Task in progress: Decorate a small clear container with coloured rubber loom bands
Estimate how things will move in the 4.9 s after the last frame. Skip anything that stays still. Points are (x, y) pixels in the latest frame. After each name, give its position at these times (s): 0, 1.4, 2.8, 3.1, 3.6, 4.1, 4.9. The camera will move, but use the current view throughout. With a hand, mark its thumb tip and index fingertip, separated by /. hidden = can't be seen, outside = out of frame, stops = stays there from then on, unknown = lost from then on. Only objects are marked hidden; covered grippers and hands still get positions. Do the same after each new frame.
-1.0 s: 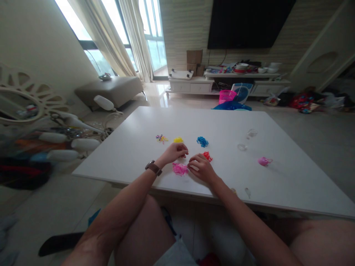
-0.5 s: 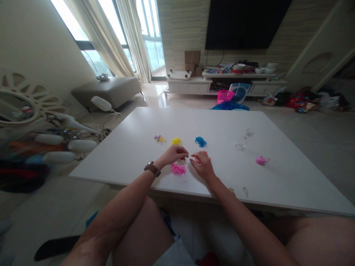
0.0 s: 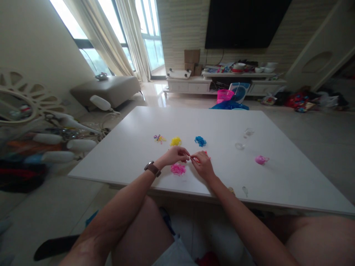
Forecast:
dark purple loom band: (155, 136) (155, 136) (156, 137) (154, 139) (168, 142) (189, 155) (190, 155)
left hand: (191, 159)/(190, 158) (178, 142)/(176, 140) (157, 140)/(156, 138) (154, 141)/(154, 140) (171, 142)/(168, 141) (190, 158)/(188, 155) (186, 152)/(184, 152)

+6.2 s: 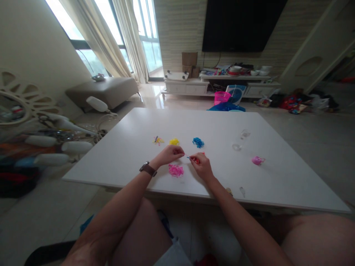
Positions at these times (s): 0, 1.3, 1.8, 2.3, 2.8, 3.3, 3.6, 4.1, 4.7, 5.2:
dark purple loom band: (189, 157) (188, 158) (188, 159) (185, 155) (189, 158) (188, 155) (190, 155) (191, 156) (196, 153) hidden
left hand: (184, 155)/(184, 157) (186, 159)/(186, 160) (185, 157)/(185, 159) (176, 149)/(176, 151) (187, 158)/(187, 160) (182, 152)/(182, 154) (185, 156)/(187, 154) (189, 156)/(189, 157) (184, 150)/(183, 153) (149, 140)/(150, 138)
right hand: (191, 159)/(189, 160) (189, 161)/(189, 161) (190, 160)/(189, 162) (191, 160)/(190, 163) (191, 160)/(191, 162) (193, 158)/(192, 162) (193, 158)/(192, 161) (193, 159)/(192, 161) (199, 155)/(198, 157) (205, 143)/(204, 145)

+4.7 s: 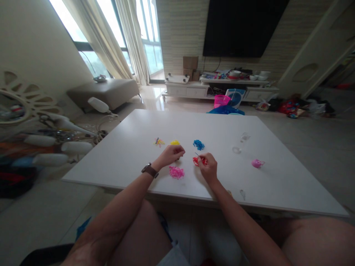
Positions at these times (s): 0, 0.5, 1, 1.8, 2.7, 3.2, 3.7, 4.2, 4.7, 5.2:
pink loom band: hidden hidden hidden (161, 141) (187, 153) (186, 153) (186, 153) (185, 151) (184, 157) (183, 159)
left hand: (185, 152)/(184, 155) (150, 141)/(151, 140) (158, 143)/(159, 143) (159, 140)/(159, 138) (184, 151)/(182, 151) (183, 155)/(185, 153) (186, 154)/(185, 155) (181, 149)/(181, 151) (175, 148)/(176, 143) (178, 149)/(178, 144)
right hand: (200, 157)/(199, 159) (205, 145)/(204, 147) (208, 146)/(208, 148) (210, 146)/(210, 148) (189, 154)/(188, 156) (189, 154)/(188, 156) (189, 154)/(189, 157) (189, 155)/(189, 158) (185, 158)/(185, 161) (183, 161)/(182, 161)

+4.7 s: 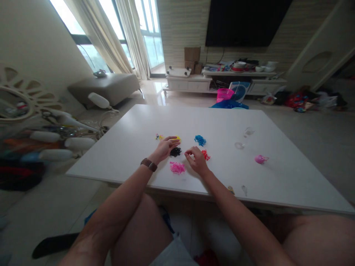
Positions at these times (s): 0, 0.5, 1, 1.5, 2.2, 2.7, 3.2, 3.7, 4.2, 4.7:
yellow loom band: hidden hidden (187, 150) (187, 149) (187, 149) (175, 140) hidden hidden hidden hidden
left hand: (176, 144)/(177, 138) (179, 144)/(179, 139) (187, 153)/(188, 149) (186, 152)/(185, 150) (183, 149)/(182, 149) (175, 141)/(175, 143) unknown

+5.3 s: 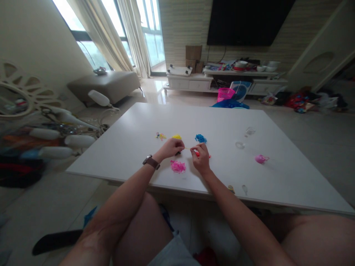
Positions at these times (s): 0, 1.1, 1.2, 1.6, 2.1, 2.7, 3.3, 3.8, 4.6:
yellow loom band: hidden hidden hidden hidden hidden (159, 135) (187, 148) stops

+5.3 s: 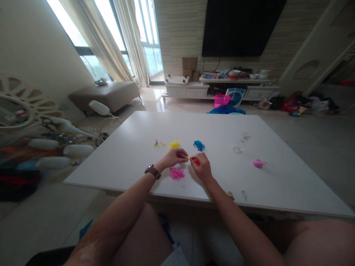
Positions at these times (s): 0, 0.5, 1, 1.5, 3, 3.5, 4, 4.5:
yellow loom band: (189, 158) (188, 156) (175, 145) (171, 143) hidden hidden hidden hidden
left hand: (189, 161)/(187, 158) (185, 156)/(184, 151) (177, 146)/(175, 144) (171, 144)/(172, 144) (156, 145)/(156, 146) (167, 144)/(166, 145) (187, 159)/(186, 159) (183, 156)/(185, 156)
right hand: (191, 159)/(190, 162) (196, 156)/(195, 159) (193, 156)/(193, 155) (195, 156)/(195, 156) (196, 158)/(195, 158) (194, 158)/(193, 159) stops

